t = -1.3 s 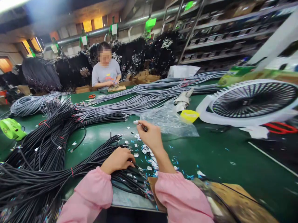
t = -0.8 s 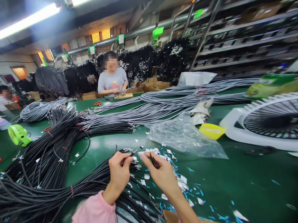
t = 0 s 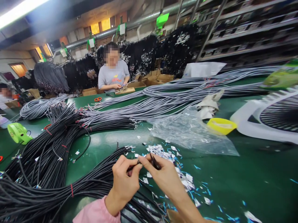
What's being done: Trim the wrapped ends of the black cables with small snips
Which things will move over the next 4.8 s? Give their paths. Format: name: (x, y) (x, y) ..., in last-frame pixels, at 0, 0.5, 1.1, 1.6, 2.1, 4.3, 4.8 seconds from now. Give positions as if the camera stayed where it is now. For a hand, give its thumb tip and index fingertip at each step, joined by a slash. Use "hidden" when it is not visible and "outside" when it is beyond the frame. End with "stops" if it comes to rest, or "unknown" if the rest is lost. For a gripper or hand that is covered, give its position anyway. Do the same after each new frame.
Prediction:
small black snips: (155, 162) (152, 166) (154, 168) (158, 165) (166, 157) hidden hidden
black cable: (133, 166) (125, 159) (127, 162) (129, 162) (131, 164) (131, 169) (128, 169)
left hand: (137, 161)/(141, 164) (129, 156)/(132, 158) (130, 156)/(133, 160) (133, 161)/(136, 163) (136, 160)/(139, 170) (139, 171)/(133, 172) (126, 163)/(131, 167)
right hand: (138, 154)/(145, 168) (139, 157)/(134, 155) (140, 158)/(134, 157) (139, 159)/(139, 166) (147, 152)/(145, 161) unknown

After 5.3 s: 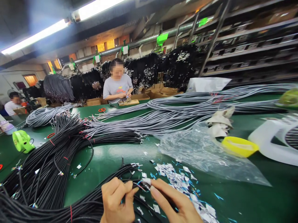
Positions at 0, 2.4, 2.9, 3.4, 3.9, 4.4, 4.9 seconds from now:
small black snips: (169, 199) hidden hidden (158, 172) (161, 175) (171, 179) (178, 194)
black cable: (132, 185) hidden hidden (139, 177) (137, 179) stops

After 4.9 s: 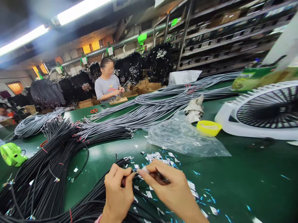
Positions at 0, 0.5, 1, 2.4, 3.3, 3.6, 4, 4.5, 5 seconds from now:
small black snips: (161, 178) (157, 174) (158, 175) (151, 181) (153, 180) (153, 174) (154, 170) (147, 167) (151, 167)
black cable: (129, 173) (132, 177) (127, 175) (124, 171) (125, 170) (125, 172) (128, 174) (128, 173) (129, 176)
left hand: (129, 170)/(133, 174) (141, 172)/(139, 183) (127, 171)/(132, 178) (123, 169)/(127, 173) (125, 162)/(128, 182) (129, 168)/(132, 174) (130, 170)/(134, 178) (133, 169)/(135, 176) (132, 170)/(136, 180)
right hand: (139, 165)/(146, 179) (136, 166)/(141, 179) (137, 170)/(136, 174) (134, 169)/(129, 175) (135, 169)/(132, 178) (136, 166)/(137, 171) (138, 169)/(140, 175) (134, 170)/(137, 174) (141, 163)/(144, 168)

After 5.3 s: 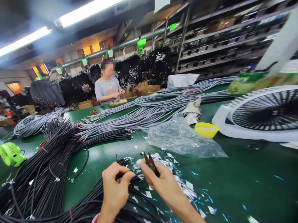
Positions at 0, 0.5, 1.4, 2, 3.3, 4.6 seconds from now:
small black snips: (151, 165) (156, 169) (157, 173) (154, 173) (155, 173) (154, 165)
black cable: (126, 174) (125, 174) (128, 172) (128, 172) (128, 170) (129, 169)
left hand: (130, 170)/(133, 178) (131, 171)/(134, 178) (131, 170)/(135, 179) (133, 169)/(136, 179) (132, 164)/(135, 176) (131, 165)/(134, 173)
right hand: (139, 160)/(142, 167) (139, 166)/(136, 169) (140, 166)/(143, 177) (140, 166)/(140, 175) (139, 166)/(134, 162) (134, 162)/(135, 157)

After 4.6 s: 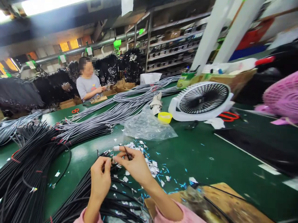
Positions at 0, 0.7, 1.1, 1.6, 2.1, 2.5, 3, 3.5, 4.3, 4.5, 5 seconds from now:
small black snips: (128, 154) (131, 148) (133, 151) (122, 157) (121, 163) (123, 165) (124, 165) (127, 162) (118, 170) (119, 166) (119, 162)
black cable: hidden (123, 180) (106, 161) (106, 161) (104, 162) (104, 162) (105, 161) (108, 167) (110, 170) (107, 169) (107, 165)
left hand: (110, 158)/(113, 165) (125, 185)/(129, 184) (106, 156)/(108, 157) (105, 157)/(110, 164) (104, 157)/(107, 165) (105, 157)/(109, 166) (105, 157)/(108, 165) (112, 164)/(115, 169) (113, 162)/(114, 175) (116, 160)/(112, 168) (108, 156)/(109, 164)
right hand: (111, 155)/(113, 150) (121, 147)/(119, 147) (122, 145)/(123, 160) (113, 156)/(111, 149) (112, 160)/(107, 160) (112, 159)/(107, 162) (114, 159)/(109, 161) (115, 156)/(117, 162) (126, 161)/(112, 161) (126, 161)/(114, 162) (119, 159)/(112, 162)

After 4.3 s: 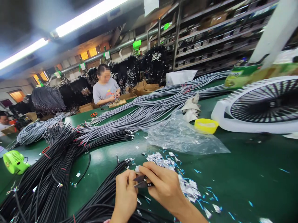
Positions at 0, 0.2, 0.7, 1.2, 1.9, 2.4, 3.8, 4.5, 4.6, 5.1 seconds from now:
small black snips: (143, 181) (144, 177) (143, 173) (161, 162) (148, 175) (155, 168) (153, 180) (154, 176) (153, 170) (152, 168)
black cable: (132, 180) (129, 178) (129, 174) (137, 181) (131, 177) (129, 174) (125, 172) (131, 177) (132, 177) (129, 178)
left hand: (136, 171)/(138, 187) (140, 170)/(136, 178) (132, 165)/(132, 173) (143, 170)/(142, 182) (140, 170)/(138, 182) (130, 172)/(134, 179) (125, 170)/(129, 171) (136, 175)/(138, 184) (138, 176)/(139, 184) (136, 173)/(139, 180)
right hand: (153, 173)/(136, 171) (152, 173)/(138, 171) (144, 169)/(135, 172) (144, 157)/(147, 167) (146, 168)/(139, 175) (137, 164)/(139, 176) (136, 171)/(128, 169) (136, 167)/(142, 176) (136, 167)/(144, 177) (137, 166)/(141, 175)

